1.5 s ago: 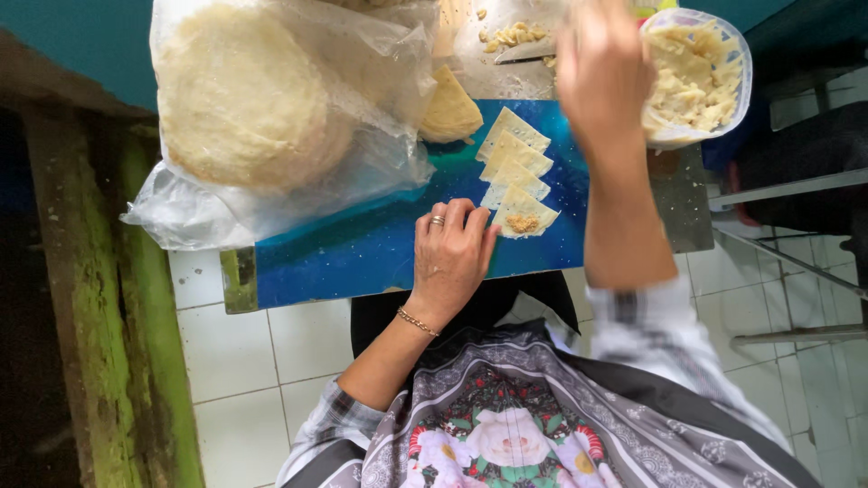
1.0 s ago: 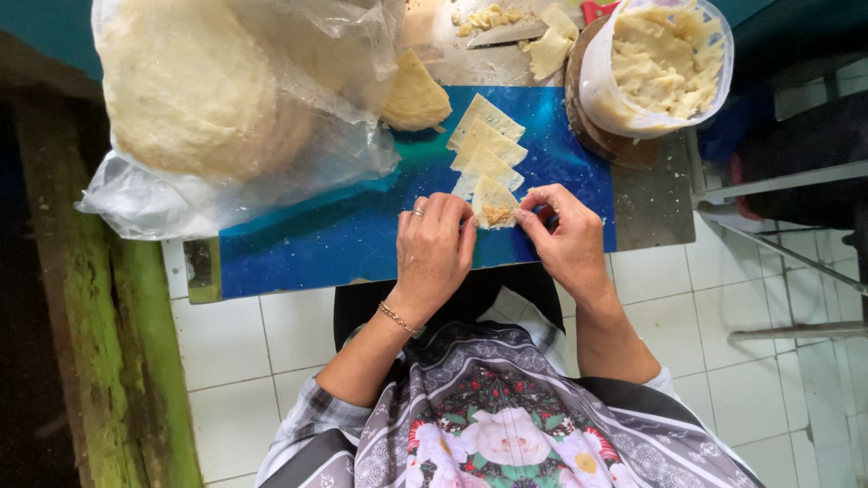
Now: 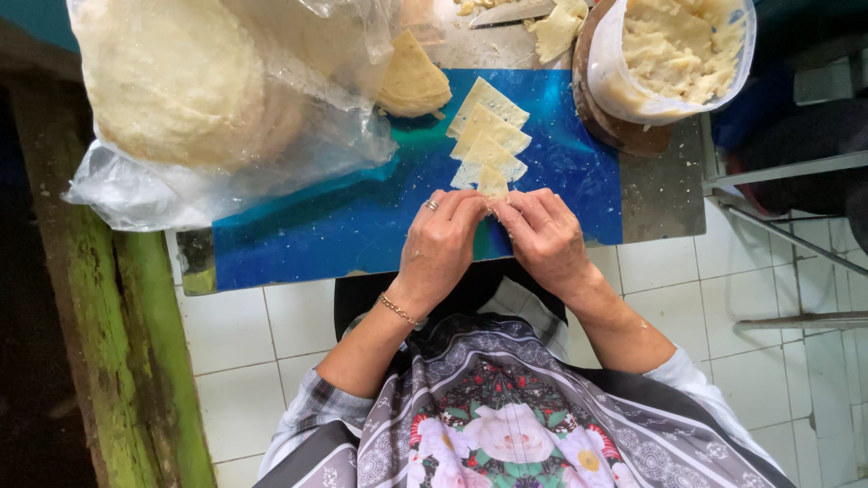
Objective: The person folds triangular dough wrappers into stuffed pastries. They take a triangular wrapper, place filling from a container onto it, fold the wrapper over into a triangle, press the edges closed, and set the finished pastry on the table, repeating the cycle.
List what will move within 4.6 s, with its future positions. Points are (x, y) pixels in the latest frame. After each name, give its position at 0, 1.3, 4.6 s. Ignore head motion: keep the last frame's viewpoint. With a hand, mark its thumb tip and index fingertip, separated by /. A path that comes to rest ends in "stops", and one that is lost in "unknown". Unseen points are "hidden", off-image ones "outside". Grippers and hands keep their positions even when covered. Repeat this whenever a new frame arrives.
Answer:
triangular dough wrapper: (494, 187) (502, 218) hidden
left hand: (479, 215)/(481, 209) (495, 230)/(489, 229) (479, 201)/(490, 174)
right hand: (508, 221)/(494, 201) (517, 232)/(505, 206) outside

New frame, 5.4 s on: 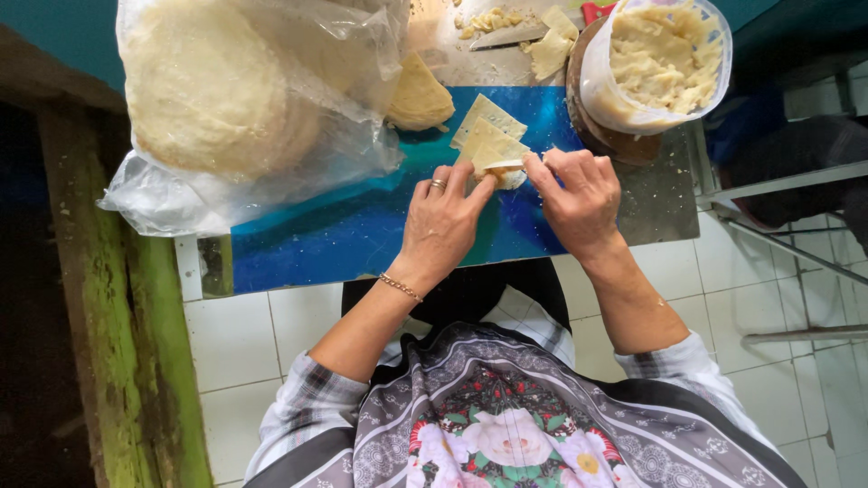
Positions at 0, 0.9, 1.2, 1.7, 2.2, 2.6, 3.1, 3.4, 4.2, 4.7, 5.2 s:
triangular dough wrapper: (503, 174) (503, 174) (503, 174) (482, 171) (483, 168) (483, 172) (486, 205) (484, 206) (487, 229) stops
left hand: (472, 202)/(490, 176) (475, 189)/(462, 184) (471, 187)/(462, 184) (471, 191)/(469, 172) (471, 191)/(478, 181) (475, 191)/(472, 191) (472, 224)/(472, 221) (476, 229)/(477, 222) (476, 240)/(471, 237) (482, 248)/(480, 242) (478, 246)/(488, 236)

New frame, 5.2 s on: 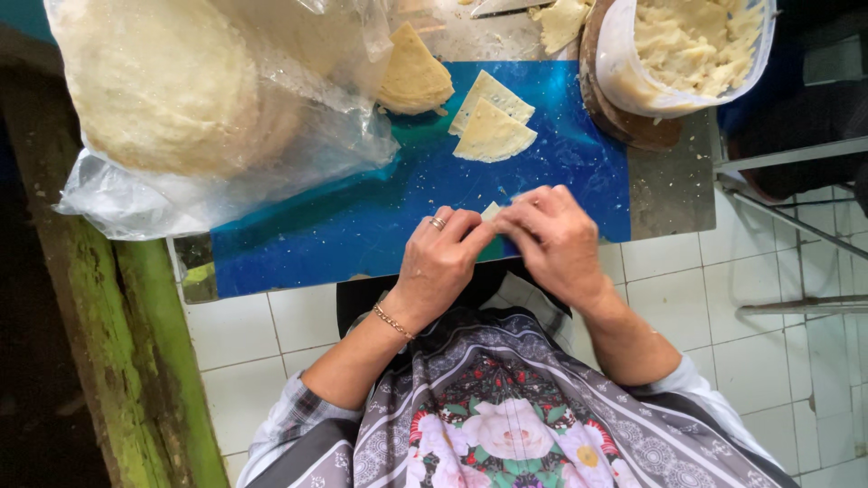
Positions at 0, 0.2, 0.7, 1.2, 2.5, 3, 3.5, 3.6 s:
right hand: (519, 211)/(513, 205) (663, 121)/(674, 93) (533, 225)/(498, 205) (504, 231)/(506, 218) outside unknown

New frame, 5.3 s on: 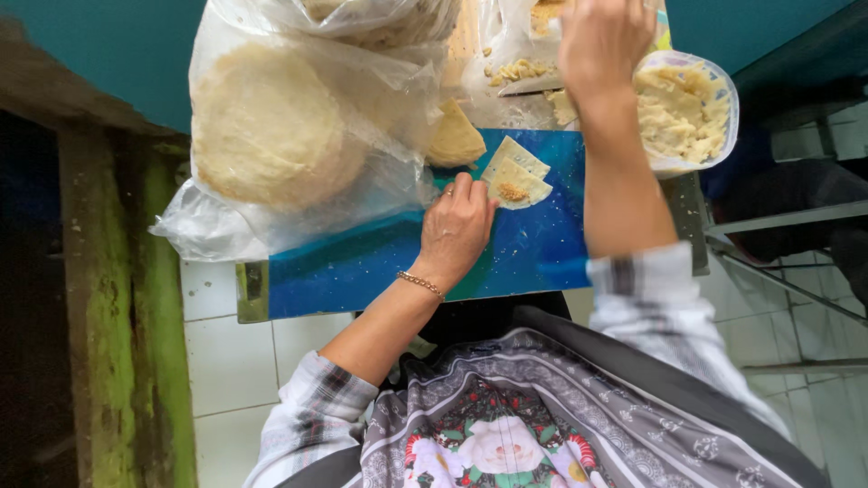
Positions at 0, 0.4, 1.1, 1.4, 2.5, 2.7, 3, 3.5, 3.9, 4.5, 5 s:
triangular dough wrapper: (517, 188) (516, 187) (515, 187) (510, 189) (527, 245) stops
left hand: (495, 204)/(481, 199) (495, 198)/(483, 192) (501, 212)/(504, 199) (490, 204)/(498, 195) (517, 267)/(514, 264) (518, 266)/(513, 264) (514, 267)/(517, 259) (512, 271)/(520, 261) (516, 267)/(520, 263) stops
right hand: (572, 49)/(579, 41) (537, 192)/(549, 186) (519, 215)/(522, 190) (511, 212)/(512, 191) (527, 261)/(532, 255) (531, 275)/(529, 260) (528, 262)/(532, 257) (557, 248)/(527, 232) (573, 242)/(556, 219) (659, 172)/(664, 160) (560, 253)/(536, 232)

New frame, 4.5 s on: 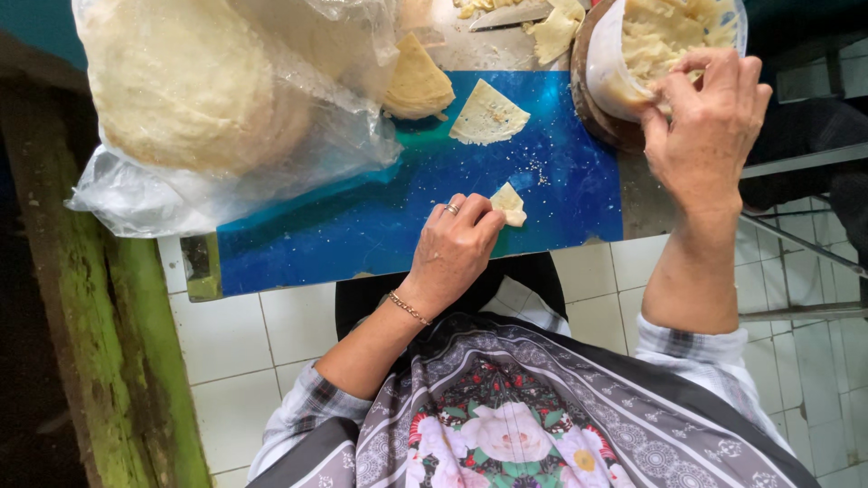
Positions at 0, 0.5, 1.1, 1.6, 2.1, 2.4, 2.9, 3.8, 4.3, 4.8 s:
triangular dough wrapper: (509, 205) (509, 206) (505, 199) (506, 196) (506, 191) (513, 187) (463, 103) hidden hidden hidden
left hand: (497, 224)/(496, 223) (496, 224)/(492, 227) (493, 225)/(494, 216) (498, 206)/(495, 196) (499, 200)/(498, 188) (497, 202)/(498, 188) (446, 111)/(424, 120) (464, 167)/(467, 127) (461, 132)/(459, 129) (477, 131)/(463, 131)
right hand: (652, 114)/(658, 98) (542, 209)/(515, 187) (511, 210)/(518, 204) (508, 213)/(515, 207) (513, 206)/(515, 196) (523, 200)/(517, 179) (523, 215)/(563, 157) (483, 176)/(492, 115) (516, 116)/(527, 112) (515, 124)/(523, 116)

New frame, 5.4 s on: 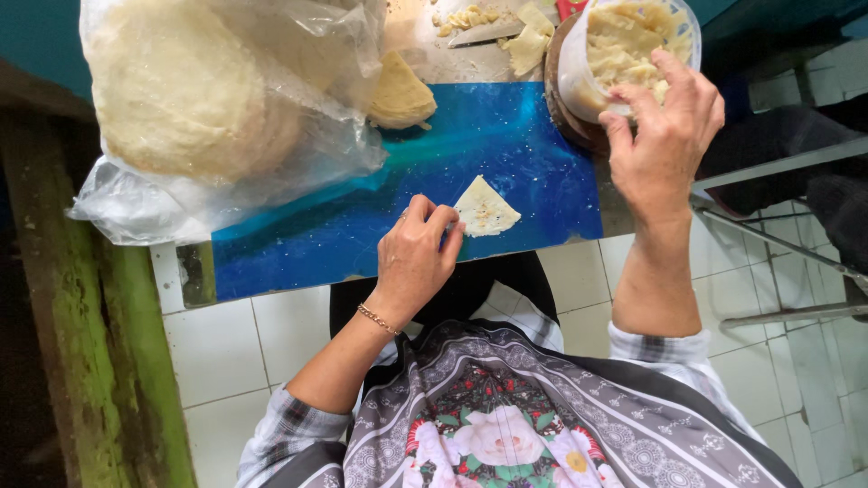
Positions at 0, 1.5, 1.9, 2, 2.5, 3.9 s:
small white plastic spoon: hidden hidden hidden outside (520, 147) (508, 170)
left hand: (459, 226)/(452, 223) (447, 225)/(444, 221) (447, 228)/(447, 218) (447, 227)/(447, 217) (440, 220)/(442, 213) (438, 214)/(445, 203)
right hand: (610, 124)/(618, 100) outside unknown

